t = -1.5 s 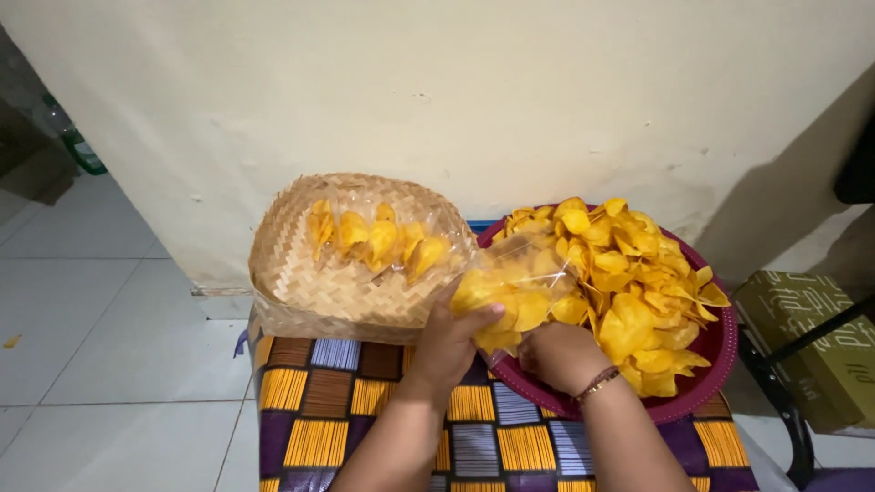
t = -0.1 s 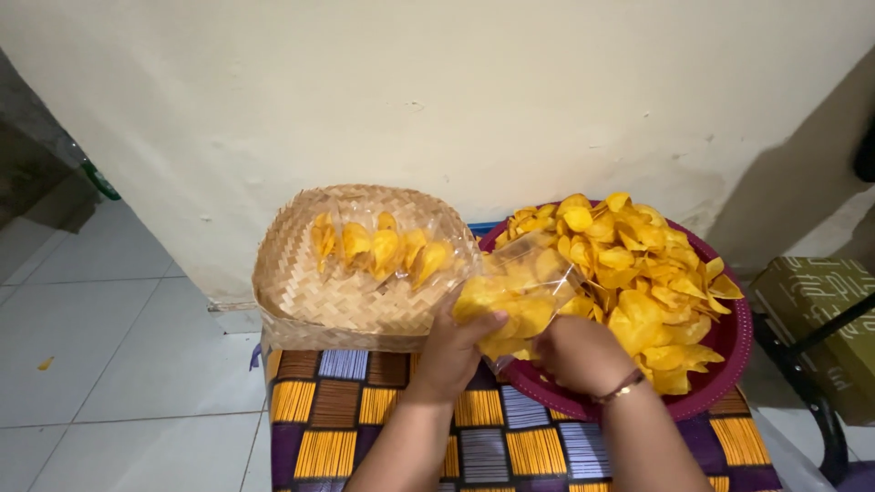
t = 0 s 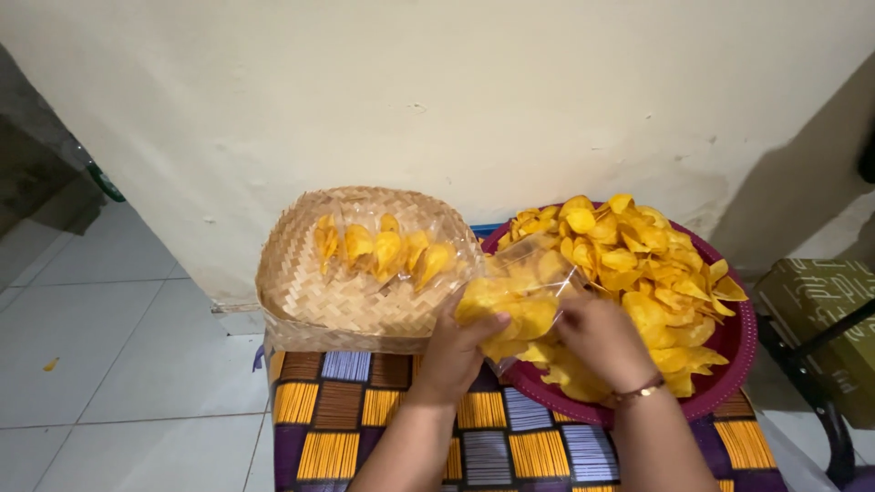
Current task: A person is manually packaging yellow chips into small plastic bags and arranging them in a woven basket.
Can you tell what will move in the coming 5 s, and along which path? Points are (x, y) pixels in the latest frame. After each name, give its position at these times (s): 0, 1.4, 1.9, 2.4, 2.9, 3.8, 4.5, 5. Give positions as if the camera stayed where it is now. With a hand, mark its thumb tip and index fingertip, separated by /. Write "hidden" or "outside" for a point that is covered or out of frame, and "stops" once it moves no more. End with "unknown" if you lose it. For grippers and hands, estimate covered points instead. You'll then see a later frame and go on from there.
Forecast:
clear plastic bag of chips: (520, 295) (516, 290) (535, 319) (534, 319) (528, 320) (533, 330) (548, 356) (534, 360)
left hand: (520, 323)/(494, 276) (522, 327)/(499, 276) (521, 314)/(509, 295) (475, 291)/(481, 296) (509, 300)/(514, 291) (492, 298)/(500, 290) (484, 313)/(493, 306) (461, 316)/(466, 320)
right hand: (558, 325)/(554, 321) (570, 292)/(547, 277) (578, 291)/(557, 282) (590, 284)/(570, 288) (549, 298)/(547, 293) (581, 290)/(565, 279) (596, 308)/(585, 296) (591, 327)/(572, 315)

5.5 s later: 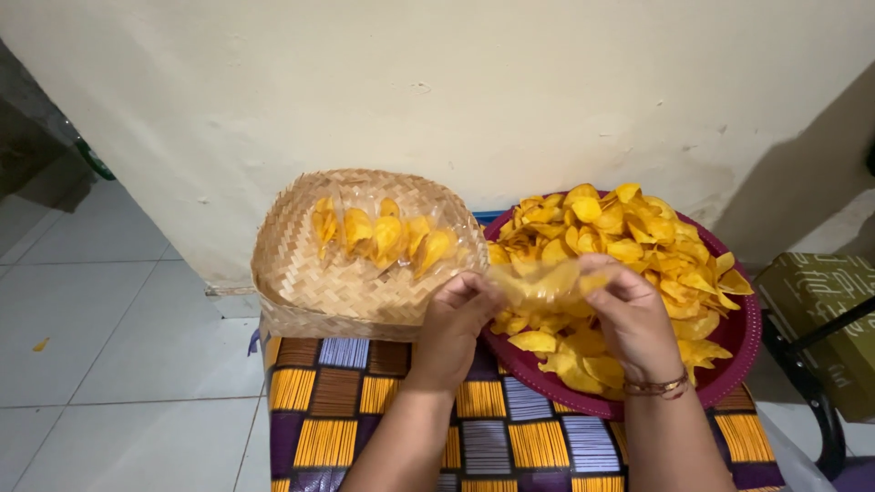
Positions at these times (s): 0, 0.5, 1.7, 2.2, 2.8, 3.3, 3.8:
clear plastic bag of chips: (544, 284) (544, 261) (523, 236) (308, 234) (292, 221) (311, 210) (311, 210)
left hand: (497, 297)/(486, 295) (499, 284)/(480, 285) (524, 331)/(522, 337) (516, 344)/(519, 330) (491, 317)/(493, 309) (529, 327)/(529, 326) (513, 313)/(518, 302)
right hand: (583, 283)/(584, 284) (584, 278)/(587, 268) (581, 246)/(588, 237) (337, 194)/(362, 179) (291, 166)/(324, 156) (485, 238)/(494, 217) (760, 487)/(754, 479)

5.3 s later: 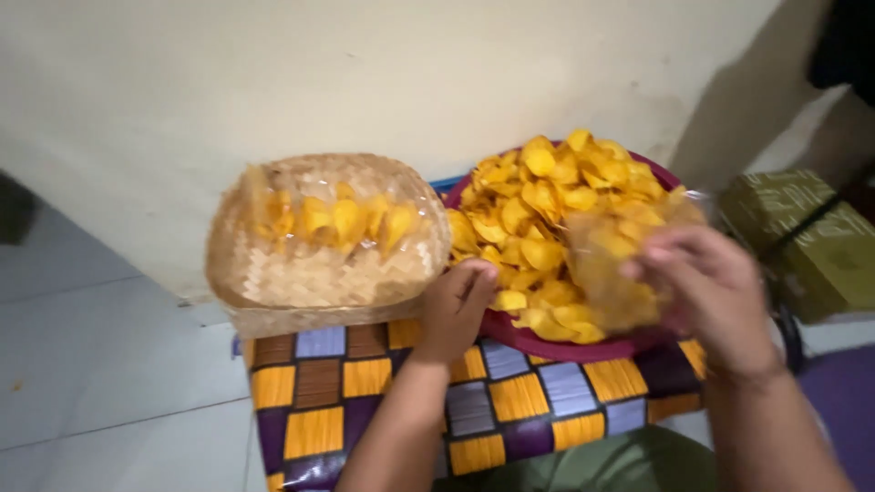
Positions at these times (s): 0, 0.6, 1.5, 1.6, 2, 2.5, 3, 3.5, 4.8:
clear plastic bag: (632, 260) (489, 224) (417, 241) (415, 240) (406, 240) (409, 233) (417, 233) (467, 239) (483, 249)
left hand: (490, 271)/(501, 283) (456, 255)/(452, 251) (445, 258)/(441, 233) (446, 260)/(438, 233) (457, 266)/(439, 238) (454, 251)/(442, 239) (461, 254)/(449, 243) (476, 267)/(465, 237) (462, 263)/(458, 238)
right hand: (649, 252)/(647, 249) (510, 214)/(509, 201) (461, 282)/(452, 236) (464, 278)/(453, 238) (466, 272)/(452, 247) (467, 256)/(463, 256) (461, 271)/(467, 265) (514, 211)/(517, 221) (518, 220)/(518, 191)

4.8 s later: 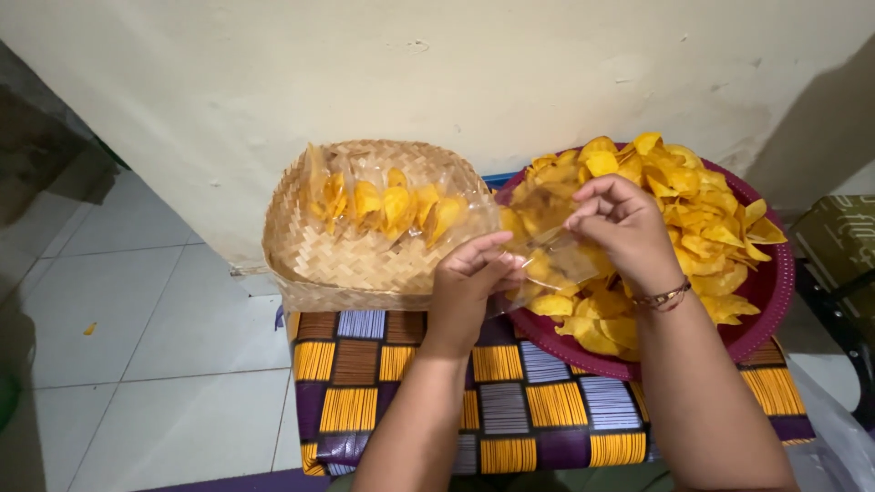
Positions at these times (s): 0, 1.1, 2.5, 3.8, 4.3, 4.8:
clear plastic bag: (533, 249) (536, 258) (516, 241) (506, 239) (503, 236) (511, 234)
folded yellow chip: hidden hidden hidden hidden (561, 228) (539, 217)
left hand: (511, 261)/(510, 235) (508, 261)/(509, 246) (495, 253)/(473, 243) (491, 250)/(466, 237) (490, 250)/(462, 236) (501, 253)/(469, 234)
right hand: (574, 223)/(577, 192) (572, 229)/(575, 209) (587, 210)/(577, 197) (553, 303)/(557, 294) (579, 238)/(574, 231) (559, 220)/(560, 203)

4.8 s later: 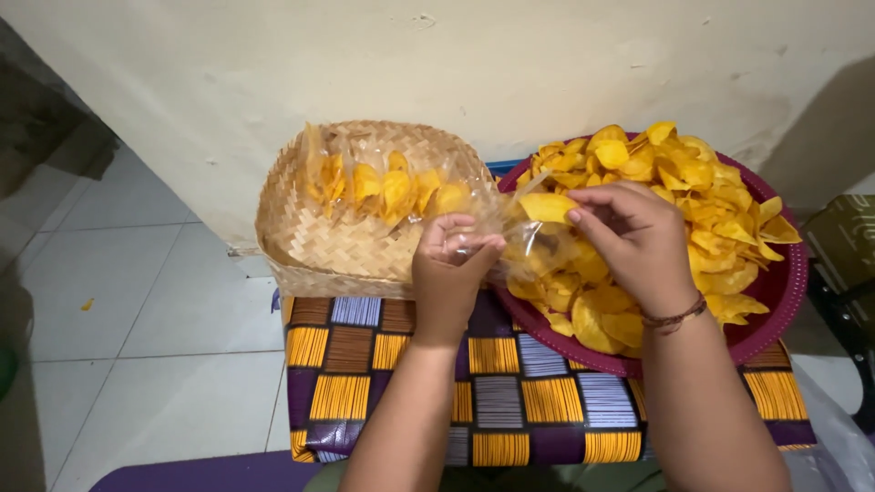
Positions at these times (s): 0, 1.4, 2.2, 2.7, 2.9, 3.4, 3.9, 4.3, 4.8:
clear plastic bag: (517, 225) (536, 239) (517, 221) (530, 227) (531, 225) (532, 238) (532, 244) (531, 239) (515, 225)
folded yellow chip: (547, 208) (523, 274) (504, 253) (518, 259) (519, 257) (526, 269) (527, 279) (508, 280) (493, 269)
curved yellow chip: hidden hidden hidden (575, 199) (575, 198) (537, 232) (530, 247) (519, 258) (496, 244)
left hand: (505, 245)/(473, 223) (502, 237)/(509, 219) (476, 232)/(475, 212) (498, 237)/(497, 215) (499, 236)/(498, 215) (505, 241)/(507, 219) (523, 248)/(515, 215) (509, 246)/(505, 213) (479, 243)/(471, 206)
right hand: (569, 212)/(570, 194) (561, 261)/(538, 258) (587, 224)/(582, 213) (590, 198)/(601, 177) (589, 200)/(599, 178) (558, 226)/(557, 206) (538, 256)/(538, 239) (565, 234)/(551, 223) (544, 288)/(539, 278)

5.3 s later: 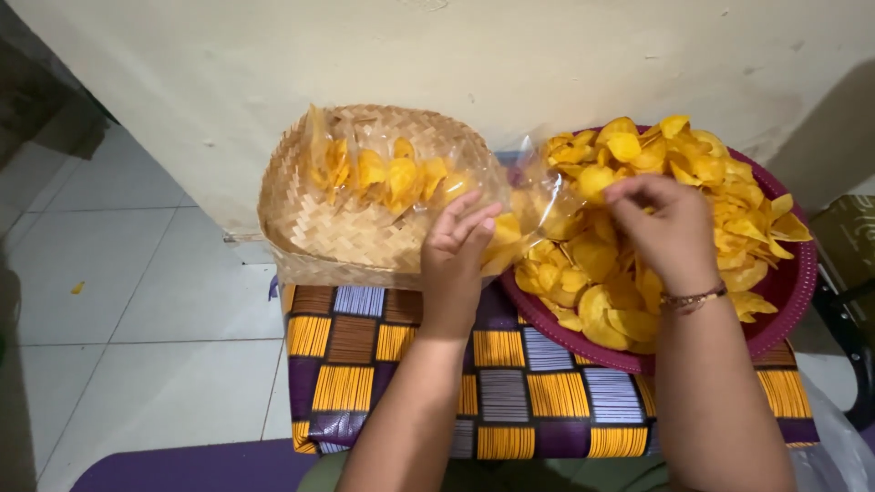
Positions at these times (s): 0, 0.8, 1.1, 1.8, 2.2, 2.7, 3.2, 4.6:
clear plastic bag: (520, 208) (545, 248) (543, 244) (510, 219) (514, 218) (516, 212) (545, 235) (477, 206)
folded yellow chip: (502, 257) (531, 290) (524, 282) (510, 256) (510, 261) (512, 258) (525, 277) (503, 249)
small round yellow chip: (595, 183) (529, 233) (504, 234) (472, 221) (473, 226) (476, 224) (510, 239) hidden
large oval yellow chip: hidden hidden hidden hidden hidden (634, 173) (563, 208) (445, 204)
left hand: (490, 223)/(476, 190) (532, 252)/(532, 226) (518, 241)/(517, 217) (484, 215)/(477, 192) (489, 216)/(483, 191) (492, 221)/(483, 193) (525, 237)/(521, 209) (458, 215)/(461, 192)
right hand: (609, 202)/(606, 190) (556, 239)/(555, 222) (602, 211)/(592, 209) (570, 246)/(563, 235) (576, 264)/(563, 244) (660, 177)/(670, 159) (596, 207)/(596, 190) (592, 239)/(575, 237)

